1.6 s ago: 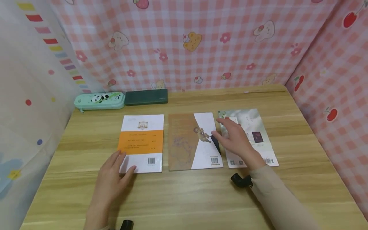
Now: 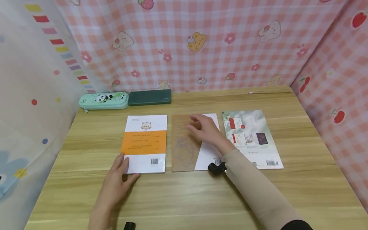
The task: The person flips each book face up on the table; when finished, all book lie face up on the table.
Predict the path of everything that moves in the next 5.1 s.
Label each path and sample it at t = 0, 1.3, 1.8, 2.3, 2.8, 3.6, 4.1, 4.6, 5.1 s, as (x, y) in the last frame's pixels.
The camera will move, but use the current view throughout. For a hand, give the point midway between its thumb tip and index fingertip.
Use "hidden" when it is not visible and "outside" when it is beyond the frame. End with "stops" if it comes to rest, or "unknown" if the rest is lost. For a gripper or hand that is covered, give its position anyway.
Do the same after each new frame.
orange and white illustrated book: (144, 143) (144, 143) (144, 143) (143, 143) (142, 142) (140, 137) (136, 133) (132, 136) (130, 138)
left hand: (135, 164) (128, 165) (128, 165) (127, 164) (128, 165) (126, 166) (120, 163) (119, 164) (118, 165)
right hand: (187, 120) (168, 118) (166, 117) (165, 117) (161, 117) (157, 109) (156, 100) (154, 99) (150, 105)

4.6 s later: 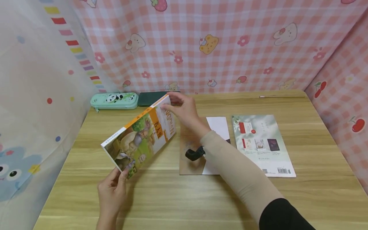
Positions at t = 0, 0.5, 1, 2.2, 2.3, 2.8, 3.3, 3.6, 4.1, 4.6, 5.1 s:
orange and white illustrated book: (141, 137) (139, 139) (139, 144) (141, 148) (141, 148) (142, 149) (143, 149) (144, 149) stops
left hand: (128, 165) (127, 165) (123, 166) (122, 160) (120, 158) (112, 150) (115, 148) (115, 152) (124, 158) (129, 160) (130, 160)
right hand: (164, 100) (159, 106) (154, 115) (158, 124) (158, 125) (162, 130) (166, 134) (167, 128) (168, 129) (167, 126) (167, 125)

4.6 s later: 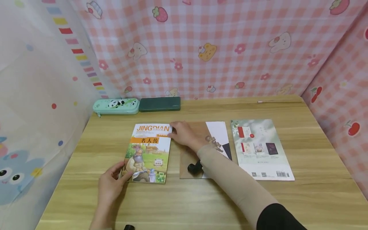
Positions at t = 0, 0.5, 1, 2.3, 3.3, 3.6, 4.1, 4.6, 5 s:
left hand: (130, 163) (131, 164) (131, 162) (170, 155) (188, 163) stops
right hand: (168, 130) (167, 129) (168, 127) (189, 125) (204, 125) (211, 123) (218, 122) (220, 121) (221, 123)

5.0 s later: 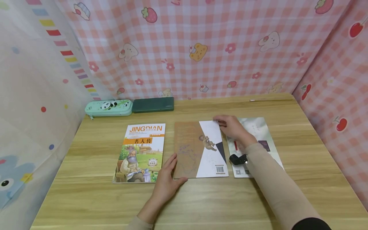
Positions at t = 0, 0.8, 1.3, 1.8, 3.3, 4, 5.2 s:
brown and white Da Vinci art book: (200, 149) (200, 148) (200, 148) (200, 150) (194, 135) (190, 139) (190, 145)
left hand: (182, 165) (182, 165) (183, 166) (185, 169) (175, 157) (176, 163) (168, 157)
right hand: (214, 123) (215, 121) (214, 121) (215, 123) (210, 105) (208, 100) (196, 114)

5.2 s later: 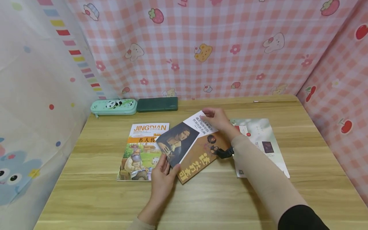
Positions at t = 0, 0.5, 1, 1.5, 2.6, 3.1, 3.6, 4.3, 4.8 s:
brown and white Da Vinci art book: (193, 145) (193, 149) (193, 149) (193, 149) (196, 148) (197, 148) (199, 147) stops
left hand: (171, 156) (174, 156) (164, 144) (162, 139) (169, 152) (176, 155) (179, 159) (183, 163) (186, 159)
right hand: (200, 114) (199, 118) (206, 125) (214, 137) (214, 131) (212, 128) (210, 126) (208, 126) (210, 122)

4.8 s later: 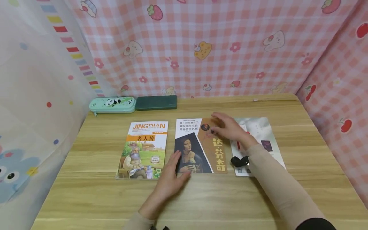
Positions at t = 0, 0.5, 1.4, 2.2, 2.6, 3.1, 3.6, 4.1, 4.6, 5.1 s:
left hand: (185, 158) (198, 152) (222, 158) (234, 163) (237, 165) stops
right hand: (210, 121) (221, 117) (245, 119) (258, 120) (260, 120) (260, 120) (264, 120) stops

